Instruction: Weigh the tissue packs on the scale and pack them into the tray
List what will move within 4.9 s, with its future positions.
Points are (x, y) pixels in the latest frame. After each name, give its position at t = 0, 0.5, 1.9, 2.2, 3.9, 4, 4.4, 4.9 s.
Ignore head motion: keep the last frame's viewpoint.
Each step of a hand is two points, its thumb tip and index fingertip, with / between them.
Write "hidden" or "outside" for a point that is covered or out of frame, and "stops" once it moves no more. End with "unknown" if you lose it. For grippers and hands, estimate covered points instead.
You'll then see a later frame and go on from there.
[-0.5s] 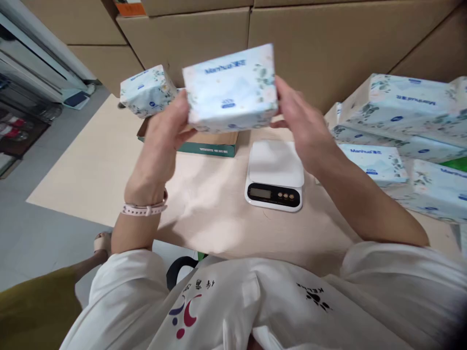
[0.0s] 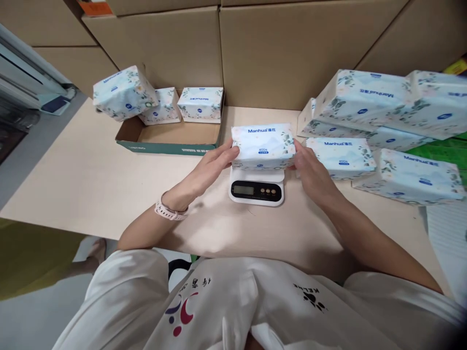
floral tissue pack: (263, 146) (435, 142) stops
floral tissue pack: (125, 93) (125, 93) (125, 93) (125, 93) (127, 96) (125, 97) (164, 59) (262, 144)
left hand: (240, 145)/(246, 139) (203, 159)/(208, 150) (215, 156)/(223, 143) (222, 153)/(228, 141) (65, 93)/(106, 99) (70, 91)/(111, 93) (105, 62)/(145, 51) (243, 145)/(245, 125)
right hand: (295, 150)/(286, 136) (314, 199)/(317, 176) (297, 161)/(302, 133) (292, 160)/(296, 134) unknown

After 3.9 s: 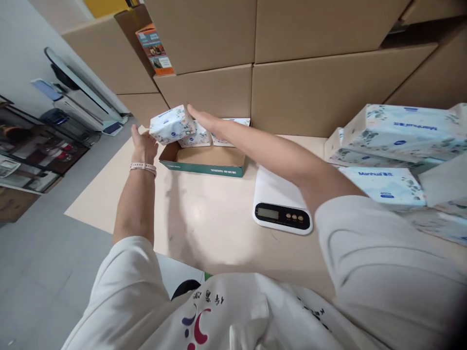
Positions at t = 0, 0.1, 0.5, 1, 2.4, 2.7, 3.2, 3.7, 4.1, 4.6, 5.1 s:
floral tissue pack: (172, 124) (170, 125) (213, 105) (289, 169) (287, 172) (287, 172) (287, 172) (287, 172) (287, 172) (287, 172) (293, 170)
left hand: (132, 124)/(157, 126) (136, 122)/(162, 123) (175, 109)/(200, 99) (273, 171)/(273, 152) (236, 188)/(239, 167) (237, 188)/(240, 168) (237, 188)/(240, 167) (236, 188)/(241, 168) (236, 189)/(241, 168) (236, 187)/(239, 166) (265, 171)/(271, 153)

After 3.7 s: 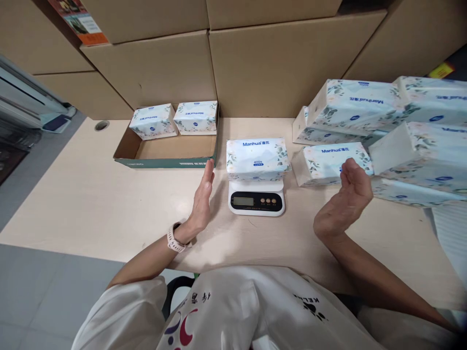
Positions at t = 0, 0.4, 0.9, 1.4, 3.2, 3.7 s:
floral tissue pack: (257, 158) (257, 158) (257, 158) (262, 156) (336, 143) (336, 143)
floral tissue pack: (196, 117) (196, 117) (196, 117) (196, 117) (187, 127) (244, 144)
left hand: (207, 182)/(210, 159) (207, 183)/(210, 159) (206, 181)/(208, 158) (232, 161)/(239, 139) (158, 108)/(170, 120) (208, 153)/(232, 142)
right hand: (340, 211)/(358, 171) (343, 210)/(359, 170) (307, 201)/(319, 162) (296, 171)/(293, 142) (192, 117)/(198, 114) (285, 164)/(272, 130)

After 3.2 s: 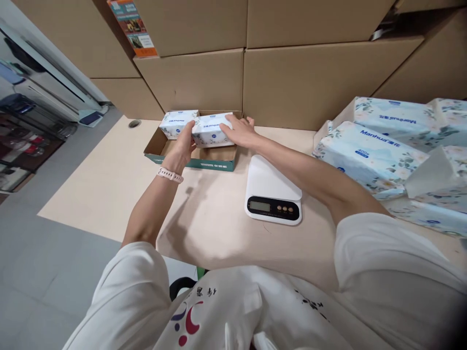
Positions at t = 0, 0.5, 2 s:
floral tissue pack: (214, 130) (278, 149) (280, 170)
left hand: (192, 112)/(200, 123) (246, 156)/(262, 147) (187, 138)/(196, 137)
right hand: (219, 122)/(224, 120) (316, 172)/(302, 140) (342, 190)/(330, 170)

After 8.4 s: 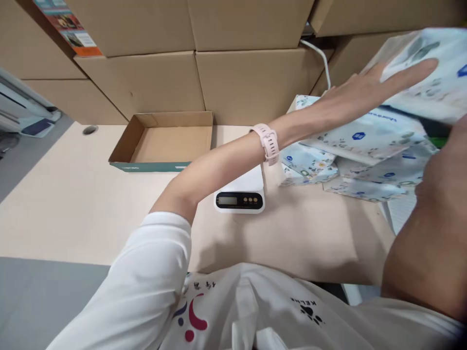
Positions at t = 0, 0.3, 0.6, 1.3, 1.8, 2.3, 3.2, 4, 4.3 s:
white digital kitchen scale: (240, 189) (240, 189) (240, 182) (242, 181) (231, 203) (197, 218) (183, 229) (166, 210) (162, 203)

